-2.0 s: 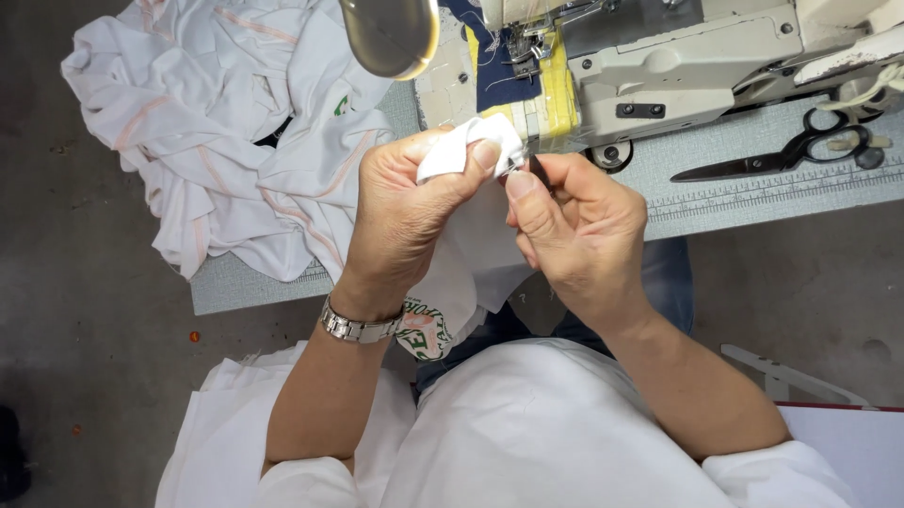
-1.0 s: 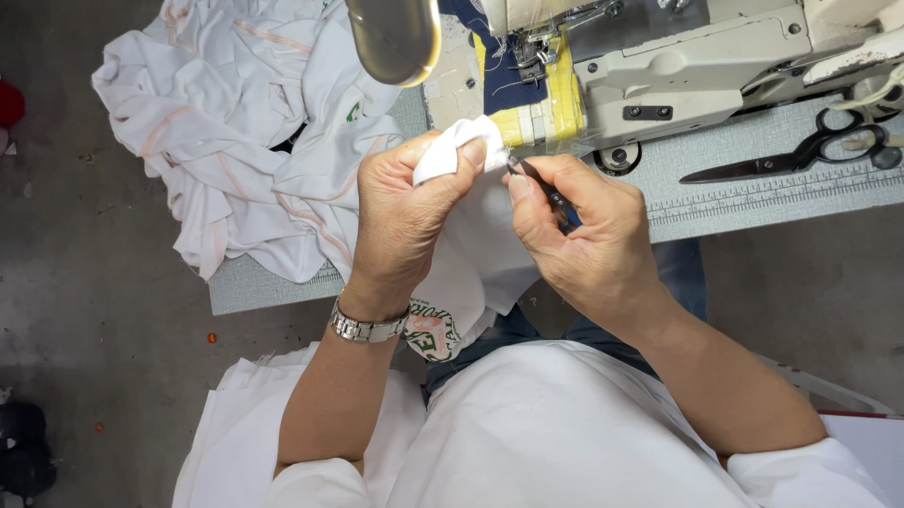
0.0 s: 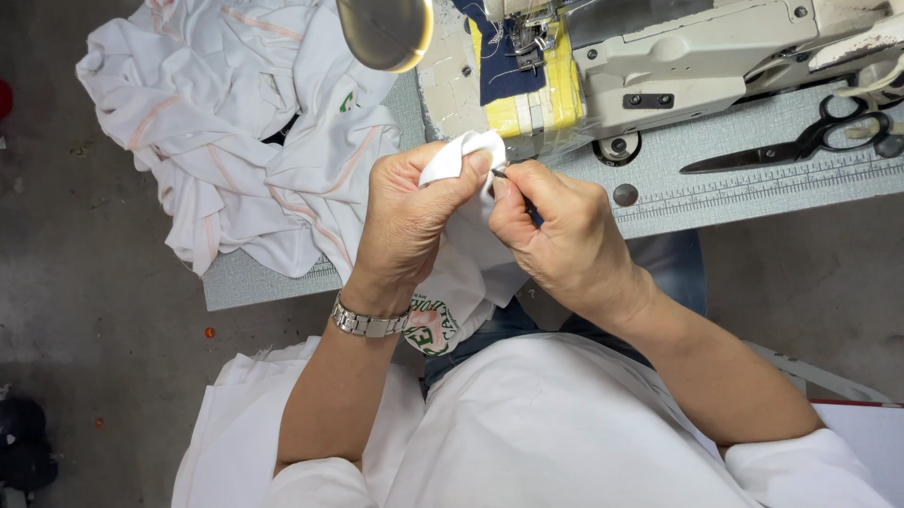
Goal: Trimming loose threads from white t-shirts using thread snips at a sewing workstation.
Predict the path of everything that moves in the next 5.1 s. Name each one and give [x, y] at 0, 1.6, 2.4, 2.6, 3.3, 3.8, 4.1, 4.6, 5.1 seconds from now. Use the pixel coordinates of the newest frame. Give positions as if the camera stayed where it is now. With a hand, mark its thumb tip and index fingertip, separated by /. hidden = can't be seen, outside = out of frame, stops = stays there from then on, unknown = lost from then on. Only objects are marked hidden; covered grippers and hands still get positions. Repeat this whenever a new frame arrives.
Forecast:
white t-shirt with green print: [466, 247] [525, 284] [673, 306] [615, 263] [505, 247] stops
small thread snips with blue handle: [523, 195] [621, 208] hidden hidden [578, 194] [574, 198] [599, 166] [573, 201] [586, 182]
left hand: [487, 157]/[471, 184] [586, 205]/[575, 203] [817, 263]/[788, 254] [704, 188]/[716, 161] [517, 134]/[538, 142] [514, 139]/[530, 154] [532, 156]/[532, 175] [511, 146]/[489, 195] [527, 162]/[508, 197]
right hand: [504, 186]/[508, 203] [597, 215]/[604, 224] [758, 216]/[760, 234] [724, 186]/[732, 192] [545, 192]/[539, 176] [540, 198]/[530, 179] [573, 175]/[577, 192] [537, 199]/[531, 190] [559, 178]/[561, 187]

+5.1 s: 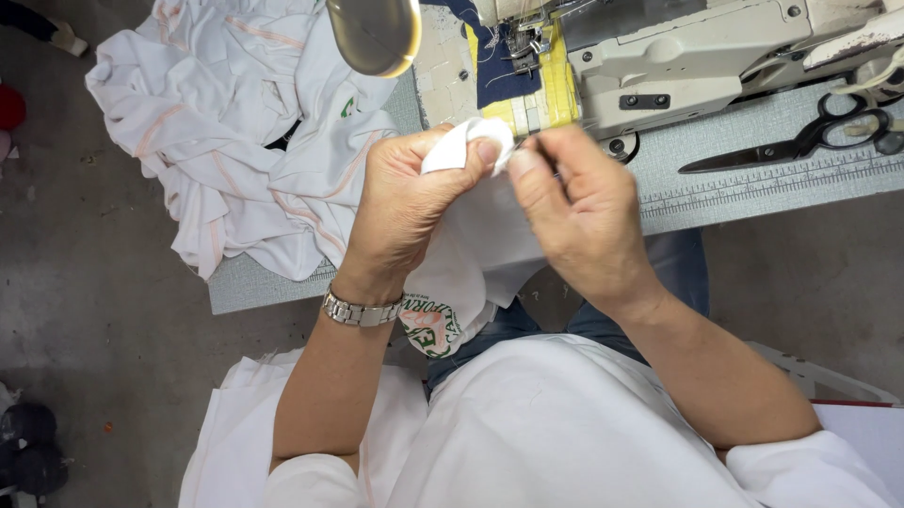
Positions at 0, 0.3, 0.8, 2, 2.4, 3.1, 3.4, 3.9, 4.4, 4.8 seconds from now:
small thread snips with blue handle: [551, 164] [543, 184] [566, 192] [539, 176] [571, 181] [556, 146] [552, 150] [521, 178] stops
left hand: [492, 145]/[476, 181] [480, 138]/[470, 184] [488, 144]/[475, 193] [482, 132]/[469, 181] [488, 138]/[493, 166] [429, 151]/[440, 143] [461, 134]/[468, 154] [460, 126]/[456, 163] [463, 129]/[448, 179] [469, 136]/[473, 164]
right hand: [523, 160]/[527, 170] [509, 183]/[504, 178] [523, 168]/[522, 154] [503, 182]/[516, 194] [527, 185]/[524, 189] [497, 134]/[506, 159] [495, 149]/[497, 162] [491, 183]/[483, 162] [495, 183]/[483, 161] [564, 149]/[561, 165]

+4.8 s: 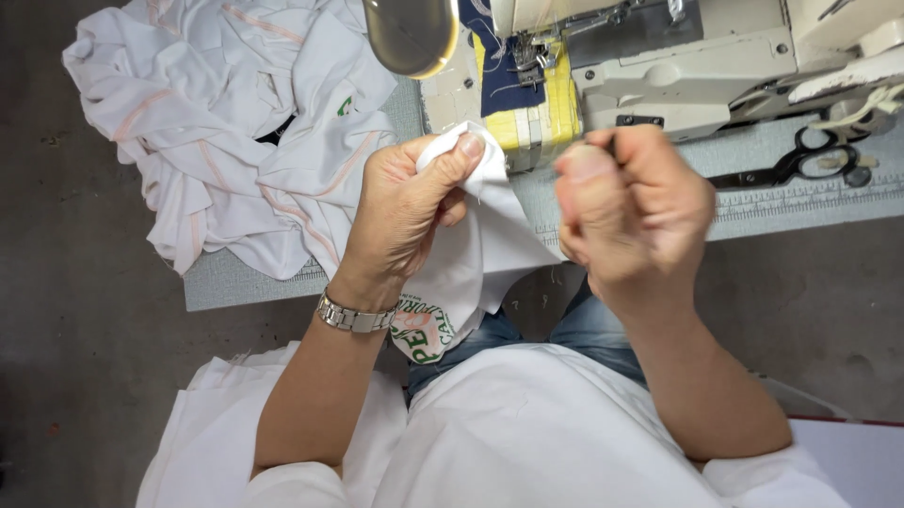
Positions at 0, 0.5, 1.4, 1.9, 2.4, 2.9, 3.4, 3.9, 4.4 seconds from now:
white t-shirt with green print: [473, 243] [464, 250] [462, 252] [467, 252] [469, 251] [468, 253] [471, 252] [468, 219] [515, 371]
small thread snips with blue handle: [532, 191] [532, 194] [528, 195] [531, 195] [536, 199] [540, 203] [535, 202] [567, 140] [645, 328]
left hand: [477, 144]/[478, 172] [481, 139]/[471, 180] [473, 126]/[472, 165] [478, 131]/[477, 168] [495, 145]/[461, 192] [491, 135]/[492, 176] [493, 143]/[491, 187] [378, 147]/[331, 82] [524, 328]/[537, 325]
right hand: [577, 163]/[570, 179] [503, 192]/[492, 183] [498, 194]/[493, 181] [505, 192]/[499, 182] [507, 192]/[507, 192] [506, 198]/[506, 210] [509, 187]/[509, 216] [514, 141]/[543, 163] [551, 359]/[546, 282]

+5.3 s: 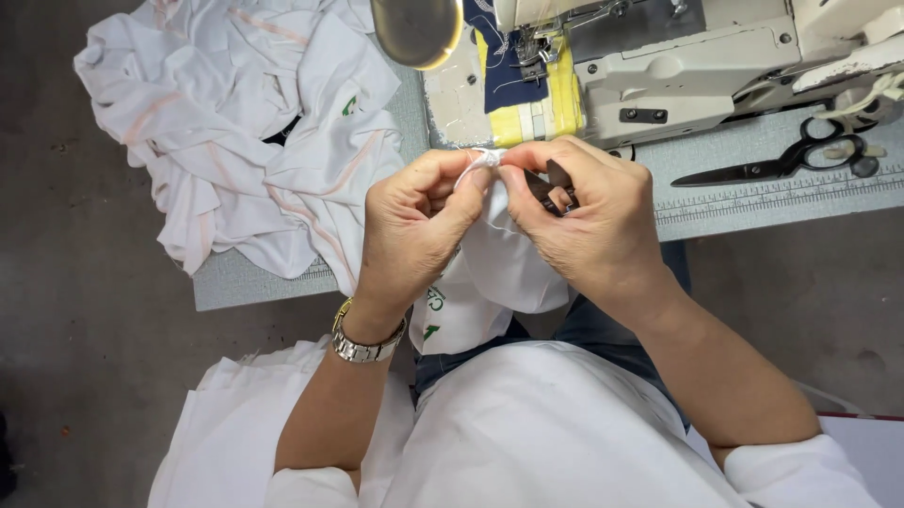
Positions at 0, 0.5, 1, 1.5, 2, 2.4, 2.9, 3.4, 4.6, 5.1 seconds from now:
white t-shirt with green print: [492, 261] [489, 262] [489, 253] [484, 273] [487, 271] [487, 267] [491, 262] [498, 255] [379, 211] [358, 228]
small thread snips with blue handle: [555, 190] [570, 172] [603, 168] [586, 184] [525, 204] [527, 202] [568, 191] [651, 166] [628, 303] [612, 285]
left hand: [486, 177]/[491, 162] [473, 180]/[482, 183] [456, 174]/[467, 173] [481, 204]/[487, 214] [475, 176]/[493, 177] [476, 179]/[490, 185] [480, 189]/[491, 192] [453, 174]/[472, 175] [201, 87]/[211, 94] [178, 68]/[198, 82]
right hand: [508, 169]/[508, 171] [520, 178]/[521, 192] [552, 178]/[554, 192] [531, 186]/[523, 204] [499, 204]/[488, 188] [501, 199]/[490, 185] [512, 187]/[524, 155] [590, 159]/[584, 183] [577, 325]/[556, 311] unknown

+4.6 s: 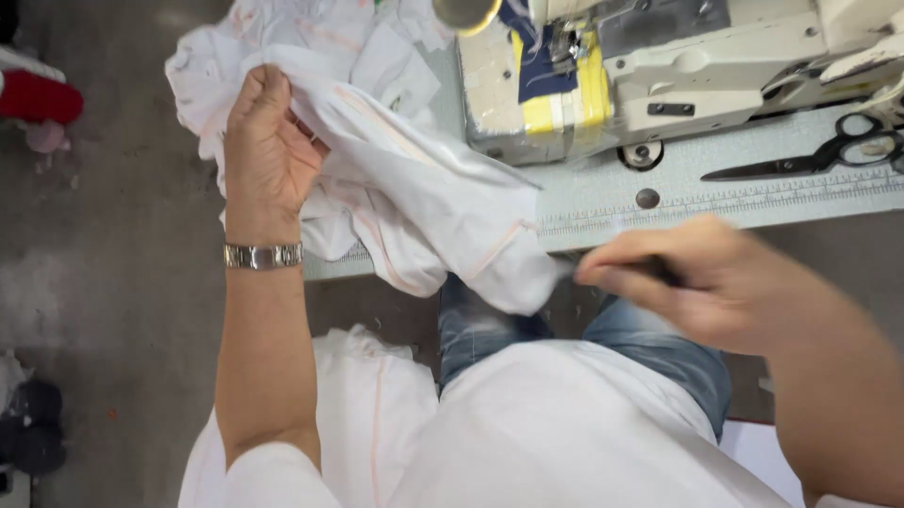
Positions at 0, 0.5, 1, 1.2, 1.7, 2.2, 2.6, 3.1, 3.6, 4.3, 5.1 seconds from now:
white t-shirt with green print: [421, 190] [401, 206] [433, 216] [450, 211] [472, 210] [476, 215] [479, 216] [484, 224] [484, 224] [487, 227] [490, 230]
small thread snips with blue handle: [653, 271] [638, 253] [623, 235] [618, 228] [520, 210] [528, 206] [530, 207] [551, 218] [602, 198] [674, 188] [707, 216]
left hand: [280, 73]/[287, 80] [264, 57]/[278, 69] [384, 141]/[393, 129] [408, 152]/[416, 150] [458, 166]/[461, 174] [464, 175]/[469, 185] [464, 178]/[466, 181] [480, 188]/[479, 184] [470, 189]/[464, 179] [471, 189]/[468, 186] [468, 171]/[477, 193]

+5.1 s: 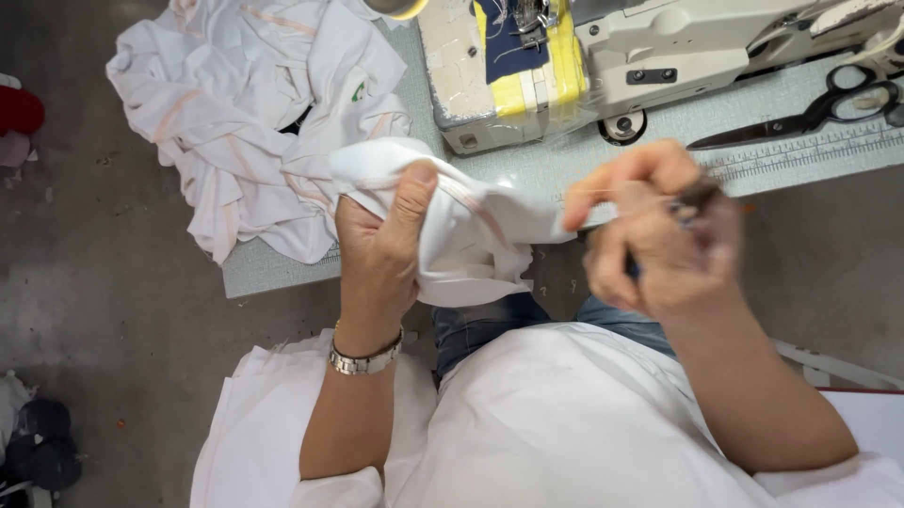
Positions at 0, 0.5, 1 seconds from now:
white t-shirt with green print: [459, 229] [253, 232] hidden
left hand: [429, 167]/[441, 189] [124, 176]/[124, 126] unknown
right hand: [629, 171]/[643, 200] [885, 233]/[887, 292] [782, 127]/[792, 106]

